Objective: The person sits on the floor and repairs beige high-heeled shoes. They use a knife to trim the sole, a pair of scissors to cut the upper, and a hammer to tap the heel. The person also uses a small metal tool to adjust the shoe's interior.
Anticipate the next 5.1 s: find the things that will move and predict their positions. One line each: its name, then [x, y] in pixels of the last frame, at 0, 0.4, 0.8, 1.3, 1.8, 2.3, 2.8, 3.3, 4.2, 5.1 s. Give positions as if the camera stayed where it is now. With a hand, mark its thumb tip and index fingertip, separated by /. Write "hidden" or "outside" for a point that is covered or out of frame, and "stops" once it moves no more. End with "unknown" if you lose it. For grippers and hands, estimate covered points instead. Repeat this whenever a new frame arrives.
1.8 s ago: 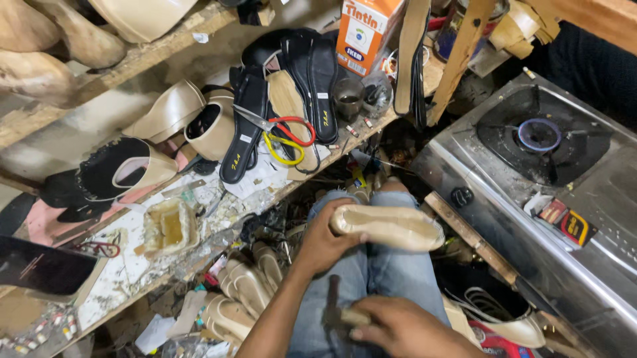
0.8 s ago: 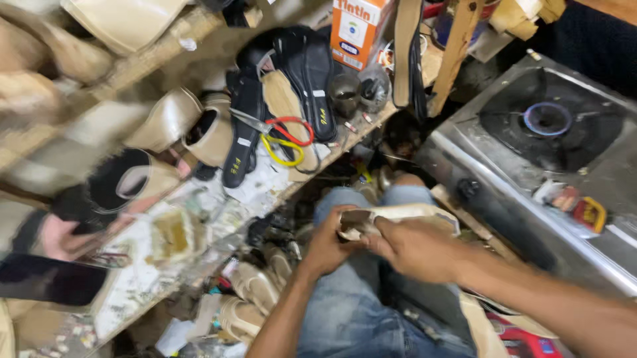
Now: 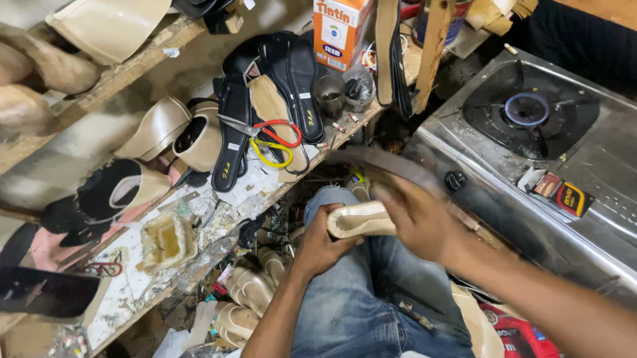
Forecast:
beige wedge shoe sole: [370, 220] [385, 214] [386, 208] [382, 209] [375, 215] [376, 217] [377, 230] [298, 224] [343, 218] [348, 246]
cobbler's hammer: [383, 171] [361, 207] [345, 210] [348, 230] [339, 323] [404, 227] [338, 302] stops
metal pincers: hidden hidden hidden hidden hidden hidden [376, 292] [404, 282] [361, 254] [260, 111]
left hand: [363, 241]/[342, 209] [361, 240]/[341, 208] [361, 241]/[343, 213] [353, 234]/[338, 204] [344, 230]/[331, 201] [344, 225]/[331, 208] [395, 241]/[394, 213] [277, 199]/[297, 177] [332, 208]/[350, 197] [366, 269]/[336, 223]
right hand: [367, 201]/[366, 187] [370, 218]/[375, 212] [355, 226]/[353, 195] [358, 251]/[368, 238] [376, 302]/[378, 288] [388, 244]/[389, 240] [386, 311]/[395, 291] [399, 264]/[401, 245] [362, 264]/[360, 265] [273, 139]/[265, 120]

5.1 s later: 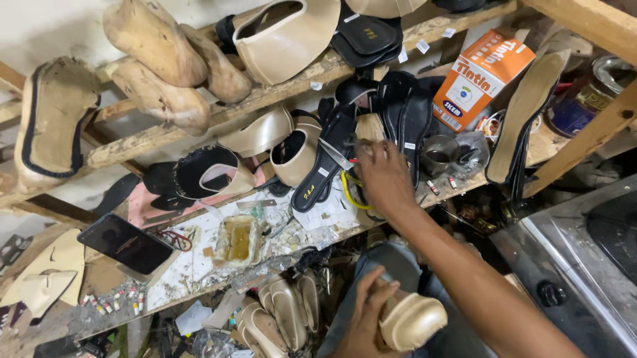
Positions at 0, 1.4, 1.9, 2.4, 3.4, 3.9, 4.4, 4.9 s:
beige wedge shoe sole: [406, 315] [388, 306] stops
metal pincers: [364, 151] [382, 159] stops
tan leather strip: [369, 129] [384, 189] [384, 209] [394, 176] [368, 169] stops
beige shoe upper with black lining: [295, 154] [295, 154] [295, 154] [295, 154] [295, 151] [308, 134] [308, 140] [309, 145]
right hand: [360, 174]/[360, 154] [412, 189]/[419, 186] [408, 200]/[412, 198] [412, 198]/[418, 189] [294, 193]/[289, 157] [318, 141]/[323, 138] [322, 139]/[329, 141] [320, 157]/[316, 138]

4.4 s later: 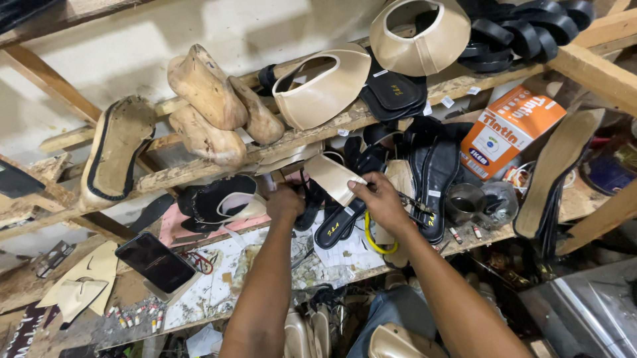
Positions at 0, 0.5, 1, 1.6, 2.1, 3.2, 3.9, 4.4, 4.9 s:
tan leather strip: hidden [293, 195] [298, 206] [305, 220] [306, 210] [389, 221] [431, 310] [428, 295] [409, 284]
beige shoe upper with black lining: [332, 177] [333, 183] [330, 182] [325, 188] stops
left hand: [306, 188]/[281, 185] [298, 175]/[297, 175] [317, 203]/[302, 193] [304, 204]/[311, 196] [300, 196]/[317, 194] [361, 209]/[365, 216] [432, 318]/[435, 289] [428, 315]/[431, 292] [412, 308]/[413, 288]
right hand: [345, 178]/[353, 179] [343, 195]/[340, 176] [331, 207]/[321, 191] [311, 232]/[311, 210] [308, 226]/[311, 206] [430, 253]/[422, 248] outside outside outside

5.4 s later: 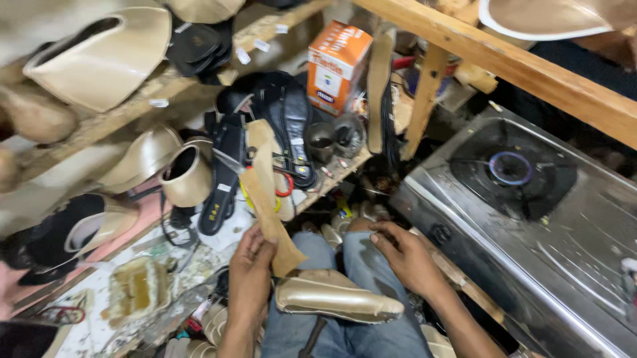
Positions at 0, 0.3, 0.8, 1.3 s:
tan leather strip: [265, 164] [265, 164] [256, 177] [217, 241]
tan leather strip: [271, 221] [284, 240] [172, 191] [177, 212]
left hand: [277, 242]/[275, 225] [276, 255]/[271, 235] [157, 202]/[128, 187] [231, 241]/[237, 232]
right hand: [370, 240]/[370, 229] [319, 249]/[315, 239] [267, 200]/[279, 181] [278, 232]/[263, 219]

